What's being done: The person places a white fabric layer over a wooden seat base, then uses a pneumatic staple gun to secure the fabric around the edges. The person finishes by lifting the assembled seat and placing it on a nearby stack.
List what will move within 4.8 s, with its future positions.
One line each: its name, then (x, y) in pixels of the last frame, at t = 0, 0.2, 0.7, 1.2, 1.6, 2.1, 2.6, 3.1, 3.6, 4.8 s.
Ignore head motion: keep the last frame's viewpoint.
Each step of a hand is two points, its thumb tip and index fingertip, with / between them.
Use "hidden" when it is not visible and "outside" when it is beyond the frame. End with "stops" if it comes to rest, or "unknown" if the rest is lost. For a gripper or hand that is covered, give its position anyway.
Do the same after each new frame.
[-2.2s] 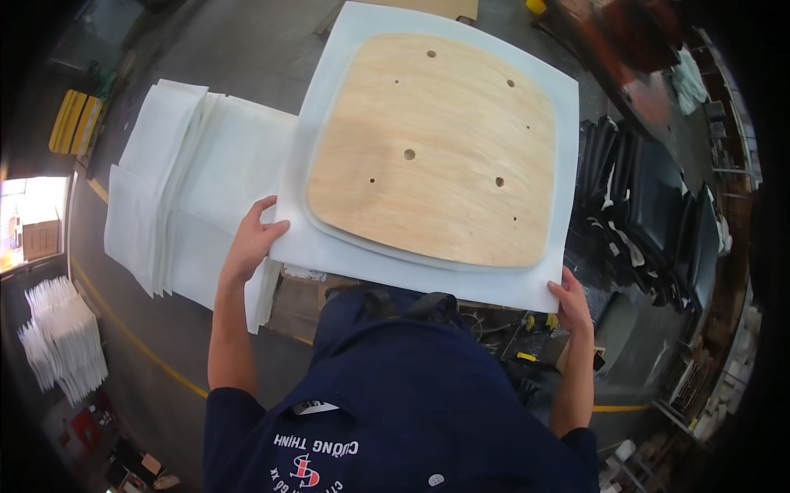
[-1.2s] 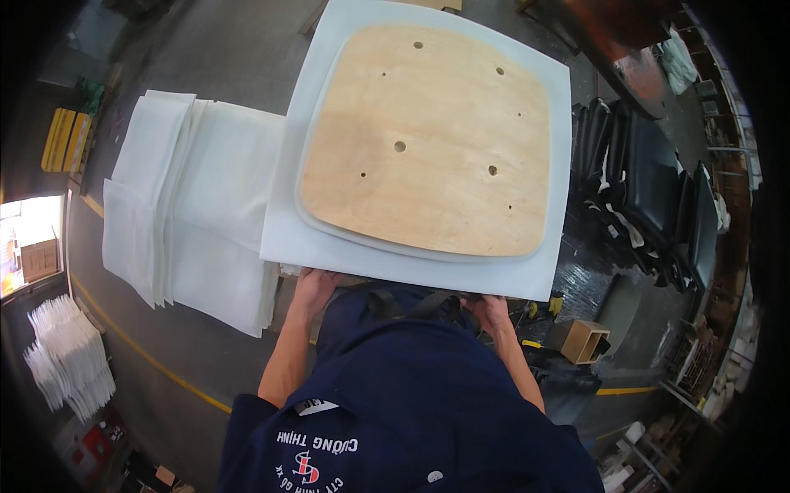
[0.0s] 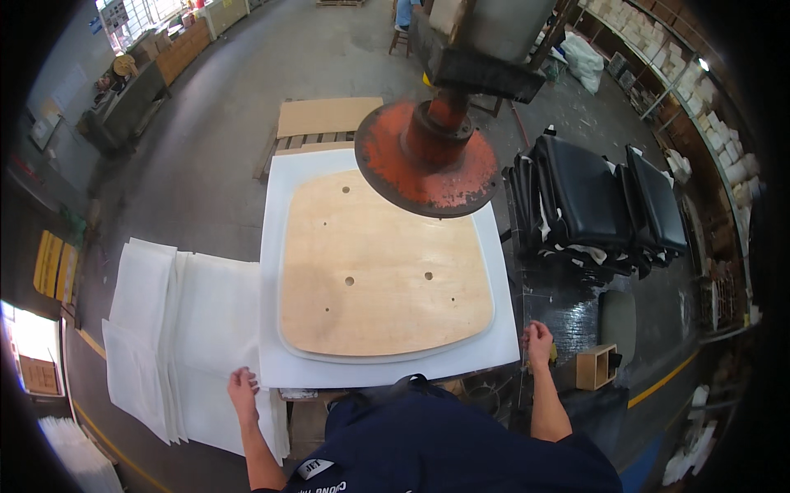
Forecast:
plywood seat base: (383, 269) (383, 269) (380, 259) (380, 261) (379, 262) (377, 263) (377, 263) (367, 269) (381, 264) (370, 271)
white foam sheet: (385, 372) (385, 372) (393, 368) (393, 370) (392, 371) (392, 370) (393, 370) (384, 373) (400, 373) (400, 377)
left hand: (246, 372)/(247, 369) (249, 338)/(250, 333) (267, 345)/(273, 344) (271, 353)/(265, 350) (271, 362)/(266, 354) (268, 358)/(266, 352) (268, 360)/(260, 345) (245, 277)/(232, 262) (306, 232)/(282, 224) (306, 237)/(287, 222)
right hand: (531, 326)/(528, 322) (524, 301)/(525, 293) (512, 314)/(510, 317) (508, 324)/(506, 323) (506, 335)/(505, 327) (513, 325)/(506, 318) (513, 331)/(508, 316) (514, 259)/(520, 238) (479, 220)/(488, 210) (467, 237)/(472, 224)

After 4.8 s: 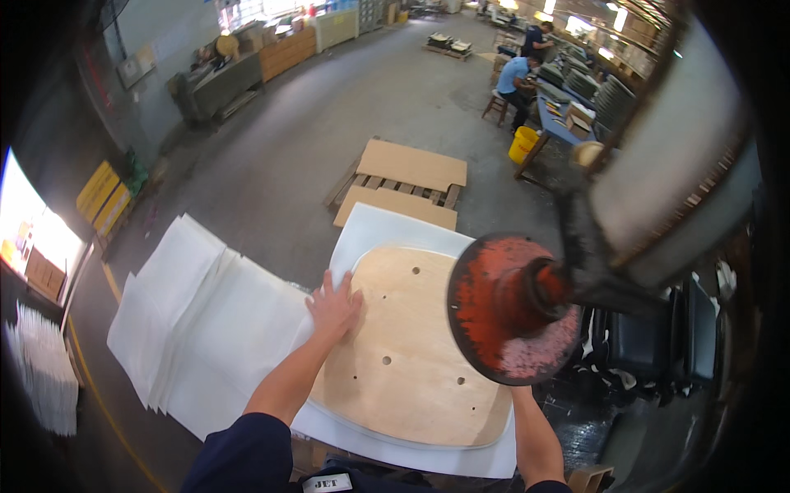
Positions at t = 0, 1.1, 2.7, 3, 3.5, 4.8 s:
plywood seat base: (410, 349) (429, 350) (421, 347) (417, 348) (415, 345) (418, 338)
white foam sheet: (401, 455) (366, 440) (363, 435) (358, 430) (367, 423) (389, 423)
left hand: (358, 297)/(345, 274) (349, 291)/(340, 268) (352, 302)/(348, 278) (352, 303)/(349, 280) (323, 306)/(319, 283) (291, 390)/(285, 395)
right hand: (514, 341)/(522, 328) (512, 332)/(519, 323) (503, 337)/(513, 322) (500, 339)/(509, 325) (525, 362)/(536, 347) (495, 453)/(485, 453)

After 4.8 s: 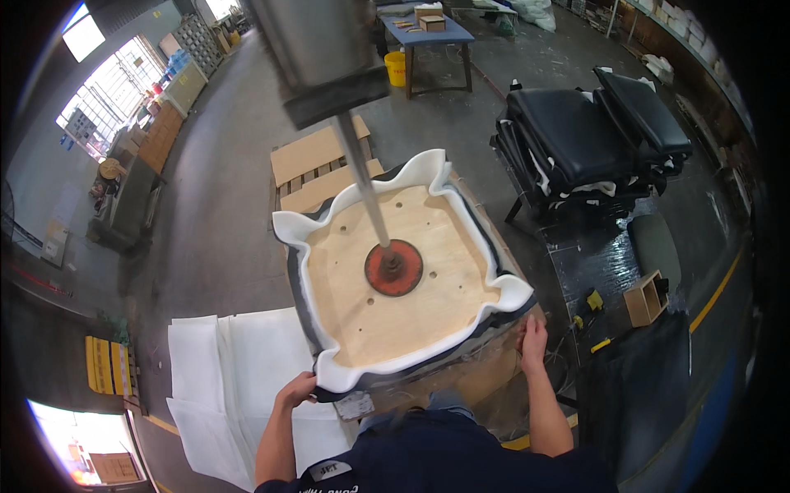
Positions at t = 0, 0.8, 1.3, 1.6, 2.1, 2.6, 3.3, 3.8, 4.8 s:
plywood seat base: (395, 274) (409, 276) (393, 277) (411, 276) (394, 279) (391, 281) (397, 276) stops
white foam sheet: (420, 356) (448, 353) (432, 346) (454, 352) (441, 353) (441, 353) (411, 355) (395, 356) (389, 360)
black leather cover: (426, 367) (427, 375) (417, 372) (438, 373) (428, 373) (433, 371) (417, 366) (399, 366) (390, 372)
left hand: (326, 381)/(327, 389) (372, 386)/(376, 388) (367, 386)/(373, 394) (377, 393)/(375, 404) (373, 393)/(376, 405) (368, 396)/(370, 411) (345, 401)/(351, 414) (468, 372)/(476, 376) (482, 356)/(496, 373)
right hand: (526, 324)/(518, 329) (378, 398)/(376, 400) (375, 390)/(369, 400) (381, 396)/(384, 405) (365, 404)/(370, 426) (374, 402)/(374, 418) (531, 326)/(530, 320) (503, 336)/(509, 322) (492, 354)/(491, 363)

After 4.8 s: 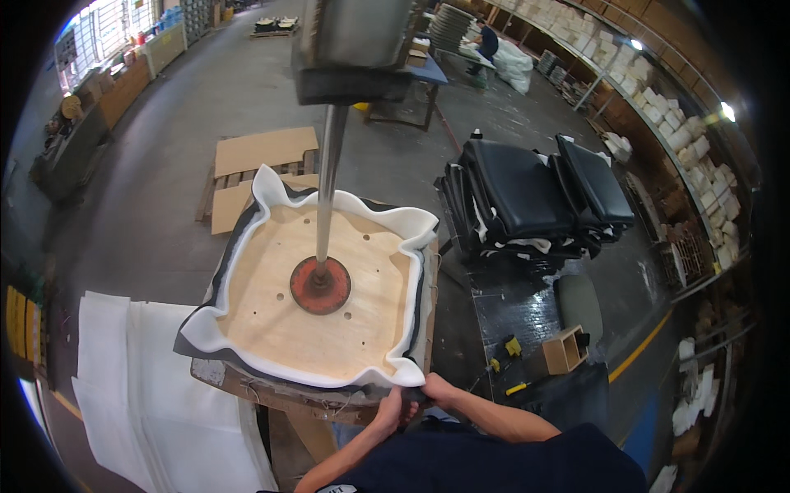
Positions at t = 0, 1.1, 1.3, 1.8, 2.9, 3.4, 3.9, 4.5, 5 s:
white foam sheet: (302, 377) (304, 382) (302, 385) (301, 374) (316, 379) (333, 376) (331, 380) (324, 389) (353, 373)
black leather cover: (302, 389) (306, 394) (304, 397) (303, 387) (321, 391) (372, 370) (383, 365) (372, 374) (375, 377)
left hand: (400, 385)/(413, 403) (398, 387)/(406, 400) (399, 394)/(405, 402) (392, 385)/(400, 395) (408, 385)/(416, 401) (373, 382)/(371, 365) (388, 363)/(368, 365) (381, 373)/(370, 374) (380, 383)/(364, 385)
right hand: (410, 383)/(408, 392) (411, 377)/(415, 390) (411, 375)/(407, 392) (406, 365)/(409, 378) (429, 378)/(449, 390) (404, 381)/(398, 370) (404, 357)/(403, 352) (395, 369)/(393, 365) (395, 366)/(391, 364)

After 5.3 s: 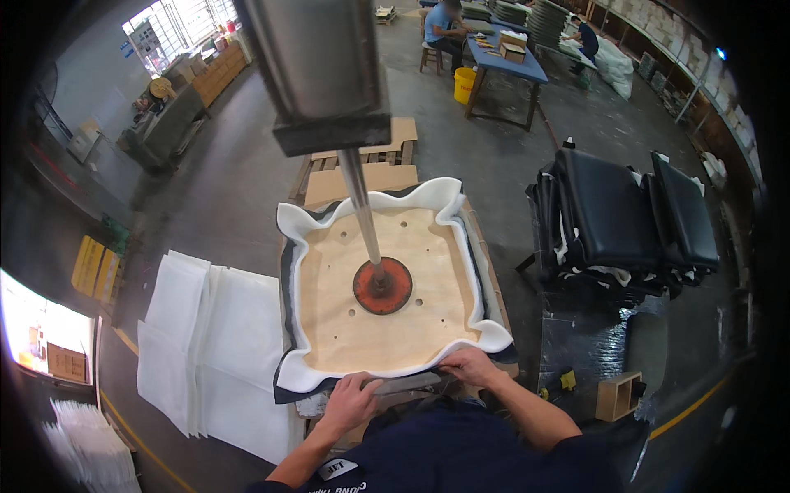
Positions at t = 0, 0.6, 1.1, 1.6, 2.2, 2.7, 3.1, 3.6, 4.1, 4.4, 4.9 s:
white foam sheet: (395, 372) (394, 362) (392, 370) (383, 368) (388, 364) (399, 364) (410, 354) (423, 355) (416, 359) (430, 362) (359, 370)
black leather cover: (401, 382) (398, 376) (396, 382) (383, 381) (388, 375) (367, 389) (371, 384) (392, 386) (393, 385) (415, 390) (352, 381)
left hand: (375, 399)/(377, 385) (387, 382)/(377, 377) (384, 387)/(376, 382) (368, 390)/(362, 381) (374, 387)/(363, 384) (351, 404)/(341, 394) (355, 396)/(347, 394) (381, 398)/(372, 396) (382, 400)/(373, 399) (393, 406)/(383, 408) (262, 344)/(252, 333)
right hand: (443, 371)/(439, 366) (404, 384)/(398, 374) (404, 383)/(397, 379) (392, 387)/(386, 378) (395, 381)/(389, 377) (389, 388)/(382, 381) (388, 387)/(384, 381) (401, 388)/(396, 385) (401, 390)/(391, 386) (421, 389)/(411, 383) (486, 361)/(485, 350)

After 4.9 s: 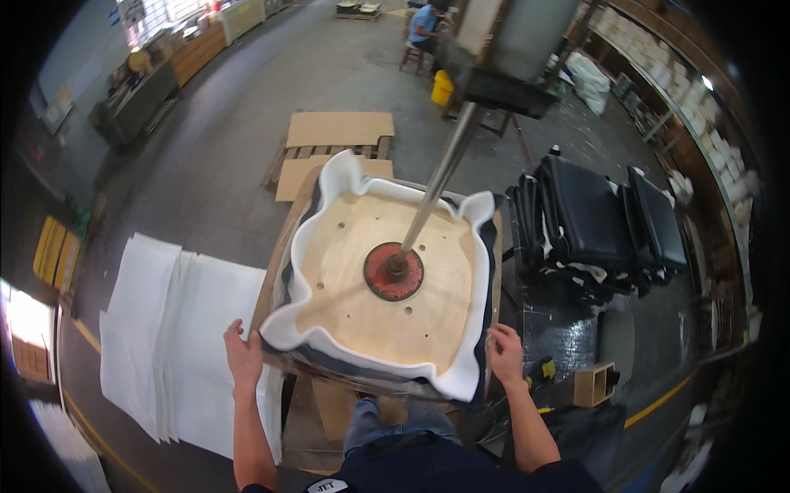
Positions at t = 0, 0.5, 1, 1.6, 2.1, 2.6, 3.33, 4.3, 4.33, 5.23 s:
white foam sheet: (364, 361) (312, 326) (339, 349) (343, 352) (366, 358) (357, 357) (381, 364) (426, 353) (426, 353) (338, 337)
black leather cover: (358, 373) (307, 339) (334, 362) (342, 368) (369, 374) (359, 373) (382, 378) (430, 364) (430, 363) (332, 349)
left hand: (256, 337)/(244, 325) (338, 393)/(336, 404) (406, 399)/(405, 394) (408, 381)/(403, 400) (413, 383)/(418, 398) (402, 385)/(404, 402) (424, 389)/(421, 411) (334, 389)/(341, 394) (335, 386)/(341, 393) (399, 380)/(398, 386)
right hand: (491, 346)/(490, 335) (441, 408)/(440, 408) (417, 394)/(412, 401) (412, 384)/(406, 399) (429, 387)/(430, 405) (421, 398)/(420, 414) (440, 381)/(442, 398) (389, 415)/(391, 425) (384, 414)/(385, 425) (406, 380)/(404, 397)

